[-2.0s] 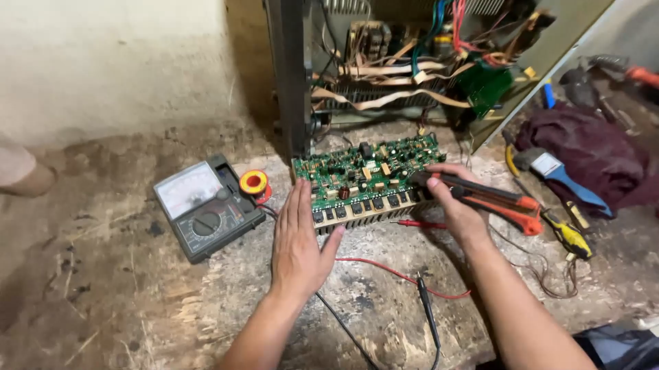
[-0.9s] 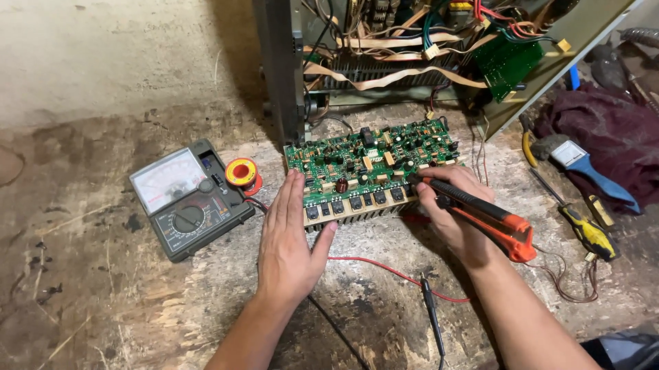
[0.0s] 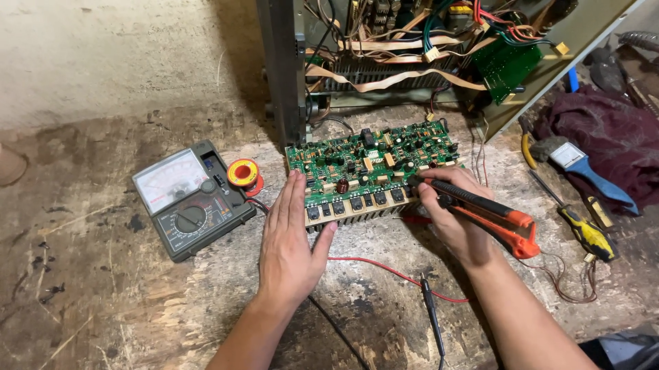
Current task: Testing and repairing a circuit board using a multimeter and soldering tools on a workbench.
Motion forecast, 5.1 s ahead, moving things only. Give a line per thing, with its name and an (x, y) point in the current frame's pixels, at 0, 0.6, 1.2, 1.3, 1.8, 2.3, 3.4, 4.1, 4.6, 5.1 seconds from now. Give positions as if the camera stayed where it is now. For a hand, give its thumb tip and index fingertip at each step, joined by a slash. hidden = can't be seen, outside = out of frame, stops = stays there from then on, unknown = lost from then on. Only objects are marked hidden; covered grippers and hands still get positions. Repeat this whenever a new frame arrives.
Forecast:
orange and black utility knife: (480, 212) (483, 209) (481, 212) (482, 210) (477, 213) (480, 208) (462, 216) (465, 213) stops
right hand: (420, 184)/(418, 177) (421, 185)/(420, 177) (420, 185)/(419, 176) (420, 186)/(420, 176) (418, 186)/(417, 175) (420, 188)/(420, 176) (405, 189)/(404, 177) stops

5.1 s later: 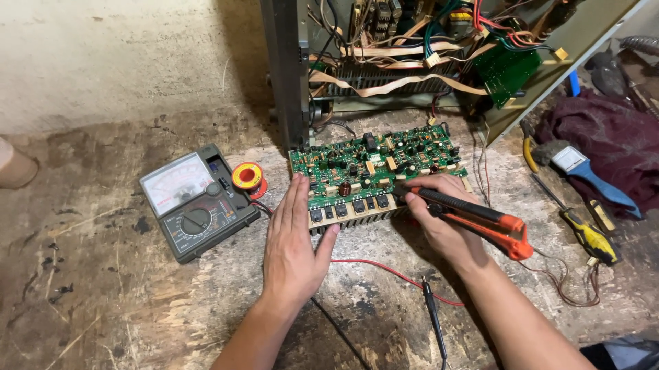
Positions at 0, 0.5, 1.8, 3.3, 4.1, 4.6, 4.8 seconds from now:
orange and black utility knife: (468, 216) (461, 229) (541, 180) (492, 204) stops
right hand: (408, 194)/(406, 183) (402, 202)/(403, 188) (473, 162)/(472, 161) (437, 180)/(434, 171) stops

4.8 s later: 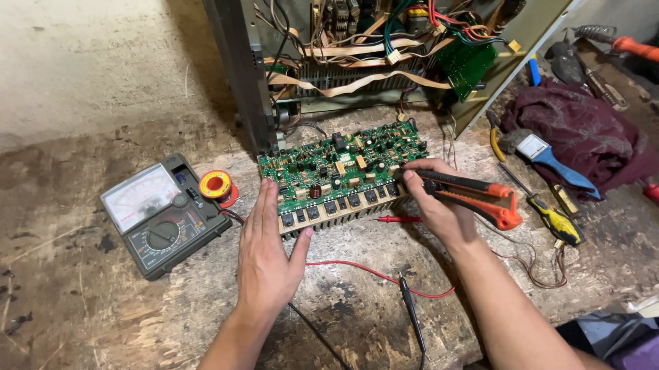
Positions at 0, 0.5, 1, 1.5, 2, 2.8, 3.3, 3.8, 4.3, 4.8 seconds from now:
orange and black utility knife: (463, 193) (465, 188) (464, 189) (461, 194) (461, 188) (466, 193) (508, 186) (512, 212) stops
black multimeter probe: (410, 307) (410, 307) (410, 307) (410, 307) (410, 307) (410, 307) (410, 307) (429, 338) (273, 165) (244, 169)
red multimeter probe: (403, 219) (403, 219) (403, 219) (403, 219) (403, 219) (403, 219) (403, 219) (418, 229) (422, 238) (422, 245)
left hand: (309, 228)/(269, 184) (309, 230)/(269, 185) (309, 230)/(269, 184) (309, 229)/(269, 184) (309, 228)/(270, 183) (310, 230)/(271, 185) (380, 293)/(401, 264) (430, 314)/(439, 312) (292, 155)/(289, 144) (256, 166)/(259, 154)
right hand: (406, 177)/(404, 168) (407, 175)/(405, 169) (404, 177)/(402, 170) (402, 177)/(400, 169) (402, 172)/(400, 168) (408, 171)/(408, 163) (500, 198)/(518, 197) (438, 240)/(440, 241) (433, 228)/(418, 223) (426, 247)/(414, 238)

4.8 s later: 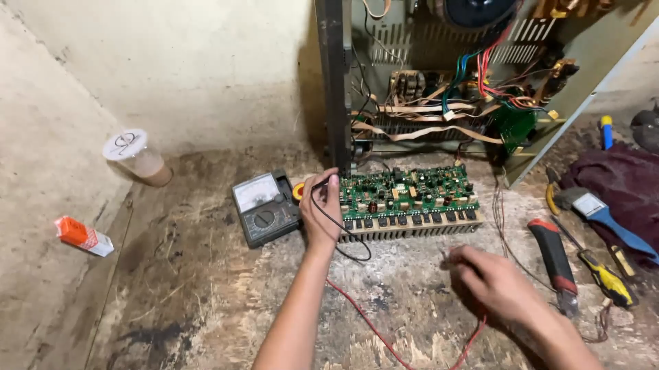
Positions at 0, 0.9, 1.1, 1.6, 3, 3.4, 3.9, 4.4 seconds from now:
black multimeter probe: (326, 182) (389, 189) (393, 195) stops
red multimeter probe: (455, 267) (440, 194) (441, 194) (432, 196) stops
left hand: (335, 180)/(338, 173) (398, 187)/(396, 180) (403, 191)/(401, 184) stops
right hand: (458, 269)/(448, 260) (423, 190)/(419, 181) (425, 190)/(421, 181) (417, 195)/(414, 188) stops

